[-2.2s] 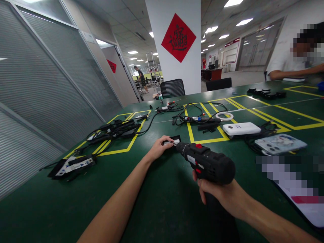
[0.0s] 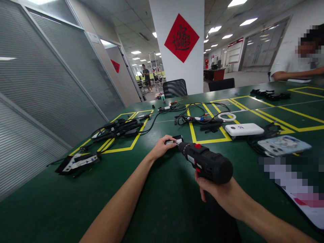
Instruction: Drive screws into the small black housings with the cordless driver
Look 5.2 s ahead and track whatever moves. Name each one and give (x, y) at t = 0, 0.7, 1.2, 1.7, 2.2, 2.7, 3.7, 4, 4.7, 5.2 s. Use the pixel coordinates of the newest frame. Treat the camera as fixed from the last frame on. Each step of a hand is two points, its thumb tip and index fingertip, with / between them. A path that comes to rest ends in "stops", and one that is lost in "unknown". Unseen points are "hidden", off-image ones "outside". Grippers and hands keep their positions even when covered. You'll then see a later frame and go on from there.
black and red cordless driver: (210, 167) (209, 167) (211, 166) (217, 167) (214, 167) (213, 164) (210, 168) stops
right hand: (196, 178)/(195, 178) (197, 179)/(193, 174) (199, 177)/(195, 175) (204, 182)/(198, 178) (202, 182)/(197, 182) (202, 179)/(198, 179) (197, 179)/(197, 181) stops

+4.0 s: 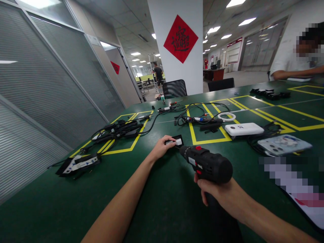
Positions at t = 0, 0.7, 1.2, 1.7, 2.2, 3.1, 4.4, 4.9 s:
black and red cordless driver: (210, 169) (210, 168) (210, 168) (210, 168) (210, 169) (211, 168) (216, 166) (213, 167)

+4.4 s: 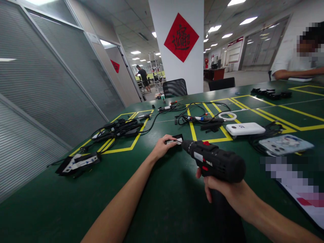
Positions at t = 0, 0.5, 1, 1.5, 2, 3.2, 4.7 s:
right hand: (205, 179)/(199, 175) (203, 180)/(199, 178) (199, 178)/(198, 180) (199, 178)/(196, 176) (199, 177)/(196, 176) (203, 180)/(198, 180) (203, 182)/(198, 182)

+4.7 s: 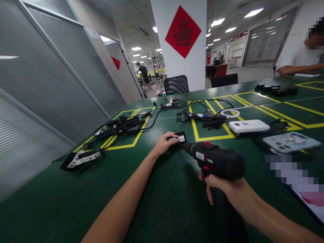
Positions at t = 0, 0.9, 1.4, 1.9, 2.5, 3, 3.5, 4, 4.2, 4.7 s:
black and red cordless driver: (219, 164) (216, 166) (216, 166) (215, 165) (216, 165) (214, 167) (196, 199) (195, 189) stops
left hand: (178, 141)/(179, 138) (178, 140)/(179, 138) (178, 140)/(179, 137) (178, 140)/(179, 137) (178, 140)/(179, 137) (178, 140)/(179, 138) (178, 142)/(178, 134) (179, 144)/(179, 136) (184, 147)/(184, 137) (177, 145)/(178, 137)
right hand: (206, 178)/(201, 179) (204, 178)/(200, 177) (203, 178)/(200, 181) (203, 179)/(201, 182) (204, 179)/(201, 180) (200, 180)/(197, 175) (204, 207)/(193, 163) (192, 194)/(192, 159) (190, 138)/(192, 131) (182, 134)/(182, 130)

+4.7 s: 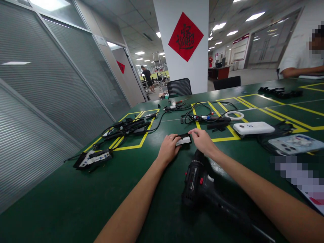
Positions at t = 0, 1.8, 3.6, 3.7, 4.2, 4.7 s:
small black housing with white label: (183, 140) hidden (107, 178) (108, 178) (112, 177) (113, 179)
flat white plastic piece: hidden (203, 138) (95, 190) (95, 189) (98, 188) (101, 186)
right hand: (189, 135)/(188, 132) (207, 143)/(203, 138) (204, 153)/(199, 152) (204, 153)/(199, 153) (205, 153)/(200, 152) (212, 150)/(202, 141)

